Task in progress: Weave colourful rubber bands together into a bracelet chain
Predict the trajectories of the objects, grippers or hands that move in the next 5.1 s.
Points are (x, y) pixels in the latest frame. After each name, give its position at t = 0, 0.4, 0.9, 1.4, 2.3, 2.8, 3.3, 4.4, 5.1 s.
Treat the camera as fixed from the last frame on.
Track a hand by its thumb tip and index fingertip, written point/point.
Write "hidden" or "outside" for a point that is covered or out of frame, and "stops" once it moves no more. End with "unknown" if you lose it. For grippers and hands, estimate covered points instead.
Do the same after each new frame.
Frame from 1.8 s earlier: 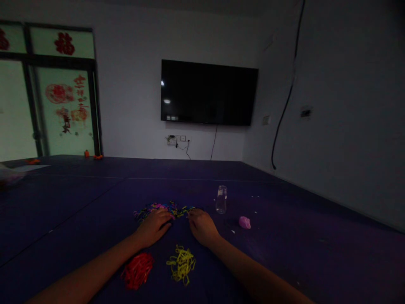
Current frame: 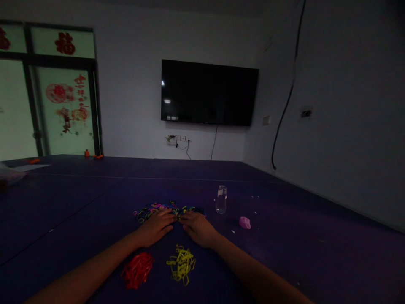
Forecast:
right hand: (183, 228)/(176, 224) (183, 228)/(176, 226) (184, 228)/(177, 226) (185, 226)/(177, 222) (185, 226)/(177, 220) (185, 224)/(180, 227) (185, 227)/(179, 229) (184, 229)/(180, 230) (184, 227)/(182, 233)

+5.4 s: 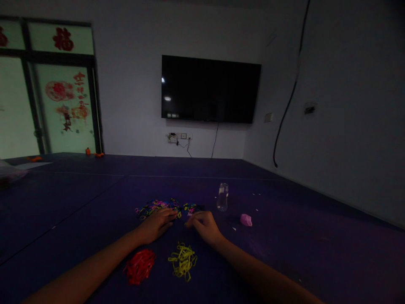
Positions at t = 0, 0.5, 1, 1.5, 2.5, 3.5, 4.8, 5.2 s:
left hand: (172, 224)/(180, 219) (174, 224)/(180, 220) (172, 224)/(179, 221) (171, 223)/(179, 218) (171, 225)/(181, 221) (171, 224)/(178, 222) (168, 216)/(174, 217) (168, 216)/(174, 216)
right hand: (190, 221)/(186, 230) (185, 218)/(182, 229) (181, 224)/(176, 220) (181, 225)/(175, 220) (183, 221)/(179, 210) (183, 223)/(178, 220) (184, 220)/(180, 221) (184, 221)/(181, 224)

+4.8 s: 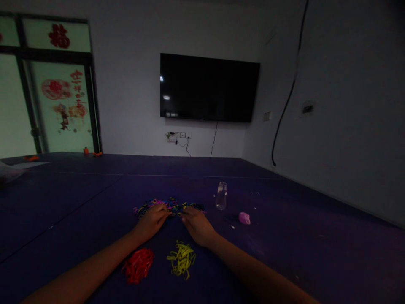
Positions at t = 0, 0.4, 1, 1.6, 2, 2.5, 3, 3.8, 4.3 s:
yellow rubber band: hidden hidden hidden hidden hidden (185, 206) (185, 206) (183, 212) (182, 242)
left hand: (167, 215)/(173, 216) (167, 215)/(173, 215) (168, 220)/(173, 221) (169, 220)/(174, 221) (169, 219)/(173, 219) (168, 217)/(171, 217) (171, 222)/(176, 221) (170, 222)/(174, 221) (173, 221)/(175, 223)
right hand: (183, 219)/(179, 220) (183, 220)/(180, 222) (183, 221)/(177, 212) (182, 222)/(177, 217) (182, 224)/(177, 221) (183, 222)/(181, 223) (183, 221)/(180, 224) (185, 216)/(181, 222) (183, 222)/(186, 240)

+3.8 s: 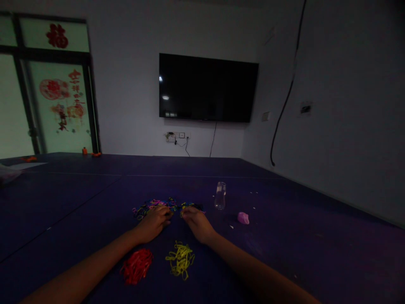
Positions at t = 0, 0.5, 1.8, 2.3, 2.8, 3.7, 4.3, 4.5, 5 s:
yellow rubber band: (182, 212) (181, 242) hidden hidden hidden hidden hidden hidden hidden
left hand: (169, 223)/(173, 221) (172, 221)/(174, 223) (169, 223)/(178, 218) (170, 224)/(181, 221) (172, 230)/(185, 227) (171, 224)/(178, 223) (170, 226)/(180, 224) (170, 224)/(180, 221) (165, 212)/(171, 210)
right hand: (184, 216)/(180, 223) (182, 222)/(185, 240) (181, 226)/(174, 224) (184, 220)/(175, 208) (182, 220)/(175, 223) (182, 225)/(176, 229) (180, 225)/(175, 230) (181, 226)/(175, 229) (183, 222)/(178, 227)

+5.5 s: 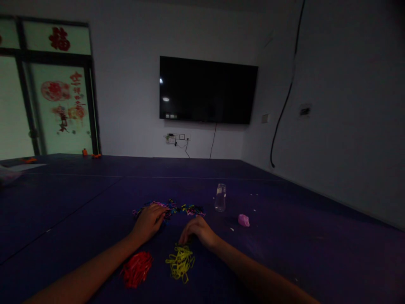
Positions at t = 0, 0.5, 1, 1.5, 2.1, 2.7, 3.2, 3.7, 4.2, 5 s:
left hand: (164, 214)/(169, 212) (159, 210)/(165, 209) (170, 224)/(177, 217) (171, 224)/(175, 216) (171, 224)/(176, 215) (171, 223)/(174, 213) (171, 212)/(176, 209) (172, 213)/(175, 212) (168, 213)/(177, 210) (167, 214)/(175, 213)
right hand: (186, 229)/(182, 243) (184, 226)/(181, 237) (188, 222)/(181, 217) (186, 225)/(180, 217) (185, 225)/(179, 219) (187, 221)/(181, 214) (186, 211)/(183, 210) (189, 211)/(183, 210) (189, 213)/(182, 208) (189, 213)/(183, 212)

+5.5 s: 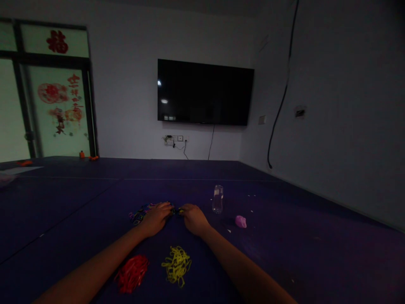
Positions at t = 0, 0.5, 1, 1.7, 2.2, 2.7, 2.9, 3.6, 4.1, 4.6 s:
right hand: (186, 218)/(178, 216) (186, 219)/(177, 218) (186, 218)/(179, 218) (189, 212)/(181, 210) (185, 214)/(180, 214) (186, 212)/(181, 212) (185, 214)/(179, 215) (186, 212)/(178, 212) (186, 215)/(179, 219) (185, 209)/(183, 207)

